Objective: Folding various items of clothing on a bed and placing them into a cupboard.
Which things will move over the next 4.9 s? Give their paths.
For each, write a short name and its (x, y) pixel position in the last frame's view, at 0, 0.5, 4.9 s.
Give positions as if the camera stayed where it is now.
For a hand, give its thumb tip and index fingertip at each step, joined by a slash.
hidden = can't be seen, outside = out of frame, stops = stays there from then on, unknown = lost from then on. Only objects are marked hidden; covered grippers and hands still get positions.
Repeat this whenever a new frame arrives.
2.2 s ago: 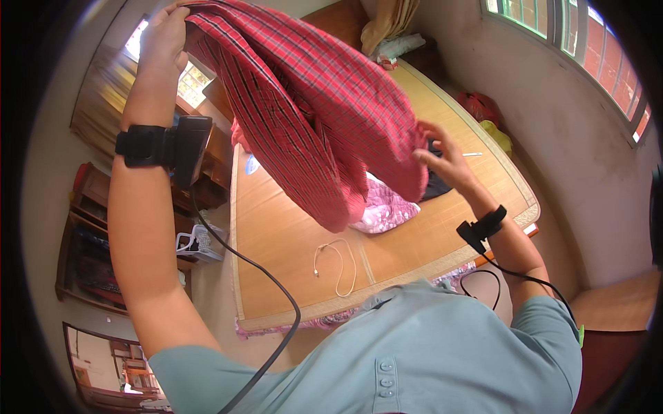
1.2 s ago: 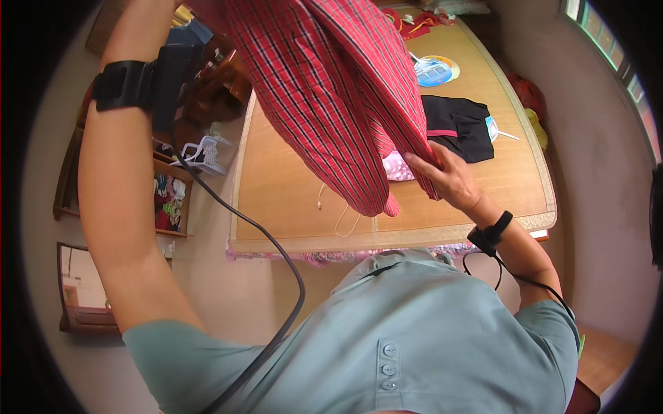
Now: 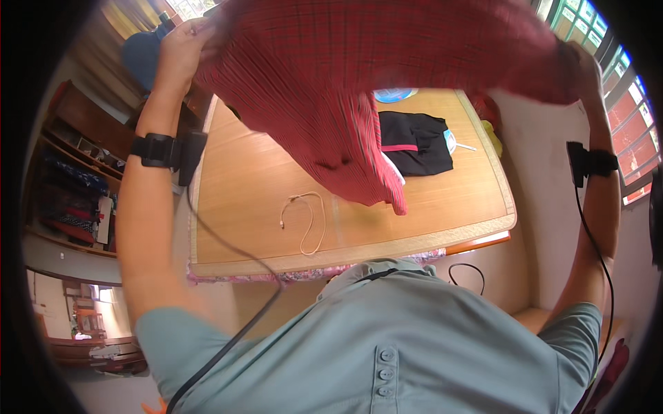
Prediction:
red striped long-sleeved smock: (337, 78) (332, 79) (386, 140)
left hand: (205, 31)/(212, 22) (168, 23)/(176, 12) (251, 150)/(254, 145)

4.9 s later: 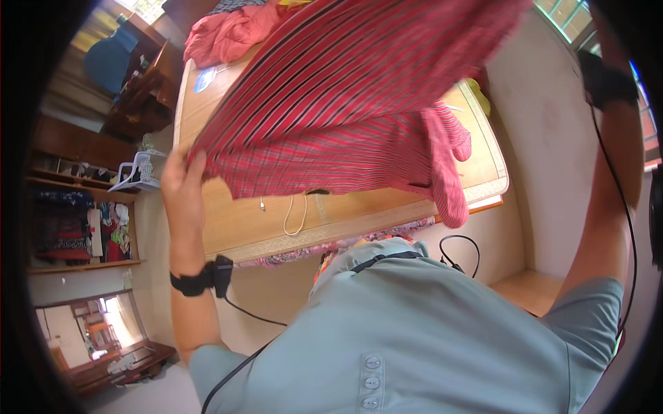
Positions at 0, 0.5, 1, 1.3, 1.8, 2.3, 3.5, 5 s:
red striped long-sleeved smock: (352, 114) (259, 196) (261, 207) (268, 210) (288, 204) (293, 193) (286, 190) (266, 185)
left hand: (199, 153)/(203, 146) (207, 241)/(193, 237) (199, 205)/(189, 193) (159, 237)/(154, 226) (140, 226)/(140, 219) (142, 246)/(140, 241) (143, 255)/(142, 251) (102, 227)/(102, 223)

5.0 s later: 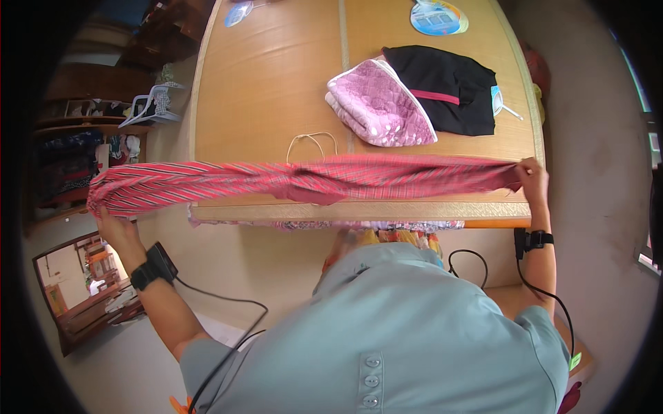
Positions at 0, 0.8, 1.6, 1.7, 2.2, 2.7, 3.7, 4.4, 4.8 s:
red striped long-sleeved smock: (306, 180) (314, 178) (341, 173) (353, 176) (348, 185) (347, 183) (345, 185) (351, 181) (346, 180)
left hand: (105, 199)/(105, 192) (74, 177)/(77, 169) (91, 183)/(97, 177) (97, 183)/(103, 182) (180, 167)/(181, 164) (176, 174)/(177, 169) (168, 176)/(170, 173) (165, 204)/(167, 199) (164, 212)/(166, 210)
right hand: (514, 169)/(516, 169) (567, 152)/(571, 149) (518, 196)/(519, 198) (506, 182)/(507, 183) (466, 189)/(466, 189) (449, 199)/(454, 198) (453, 236)/(457, 237) (456, 174)/(463, 171) (455, 169)/(457, 162)

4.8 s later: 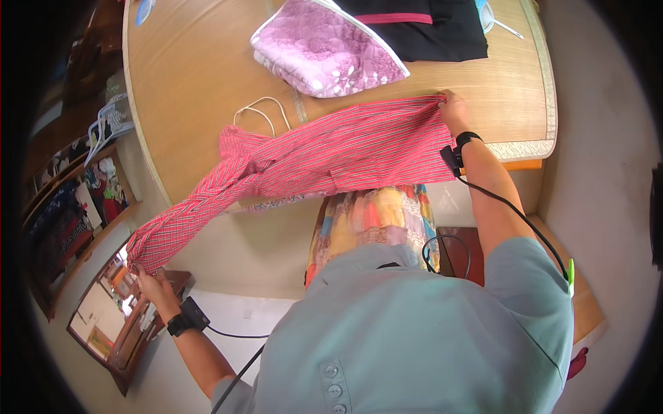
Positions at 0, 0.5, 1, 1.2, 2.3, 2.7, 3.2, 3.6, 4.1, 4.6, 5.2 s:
red striped long-sleeved smock: (295, 160) (274, 170) (288, 149) (290, 177) (238, 214) (206, 259) (161, 215) (136, 167) (206, 136) (207, 142) (208, 143)
left hand: (137, 263)/(139, 257) (116, 267)/(117, 261) (104, 273)/(104, 267) (126, 279)/(128, 274) (142, 323)/(143, 317) (148, 336)/(146, 331) (96, 314)/(93, 309) (150, 303)/(149, 296) (187, 227)/(186, 224) (155, 163)/(148, 156) (147, 168)/(145, 168)
right hand: (441, 103)/(442, 93) (476, 128)/(481, 125) (543, 187)/(546, 185) (500, 213)/(501, 207) (495, 150)/(485, 143) (346, 167)/(343, 161) (210, 42)/(205, 42) (257, 67)/(249, 66) (321, 148)/(326, 143) (275, 77)/(273, 62) (274, 59)/(273, 47)

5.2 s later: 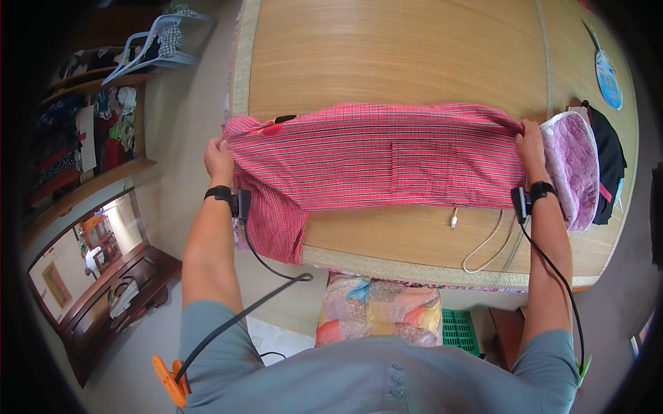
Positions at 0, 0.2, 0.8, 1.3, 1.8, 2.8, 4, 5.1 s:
red striped long-sleeved smock: (357, 160) (365, 158) (375, 154) (371, 157) (381, 146) (399, 140) (399, 141) (404, 146)
left hand: (226, 138)/(221, 136) (266, 124)/(251, 109) (307, 176)/(289, 150) (305, 234)/(291, 204) (390, 228)/(395, 203) (477, 162)/(471, 169) (497, 174)/(491, 171) (532, 203)/(529, 199)
right hand: (518, 139)/(521, 125) (517, 128)/(530, 109) (506, 139)/(520, 120) (473, 176)/(486, 146) (511, 187)/(521, 189) (498, 190)/(507, 181) (522, 150)/(524, 142) (515, 121)/(529, 116)

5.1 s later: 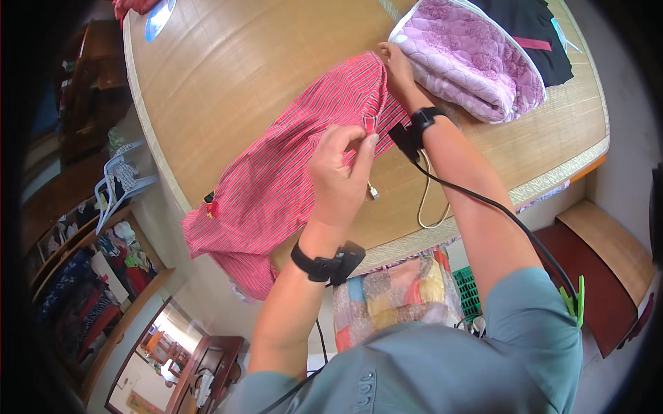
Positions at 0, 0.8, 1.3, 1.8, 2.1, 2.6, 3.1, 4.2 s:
red striped long-sleeved smock: (285, 166) (288, 172) (275, 197) (279, 203) (252, 230) (271, 218) (289, 198) (270, 210)
left hand: (372, 137)/(364, 138) (300, 251)/(301, 250) (269, 283)/(256, 293) (299, 301)/(297, 299) (290, 303)/(295, 298) (245, 263)/(234, 255) (240, 259)/(237, 256) (241, 256)/(234, 253)
right hand: (369, 61)/(380, 45) (414, 114)/(422, 103) (402, 112)/(406, 97) (319, 304)/(314, 294) (299, 325)/(293, 307) (314, 323)/(308, 314) (300, 149)/(307, 125) (301, 188)/(290, 174)

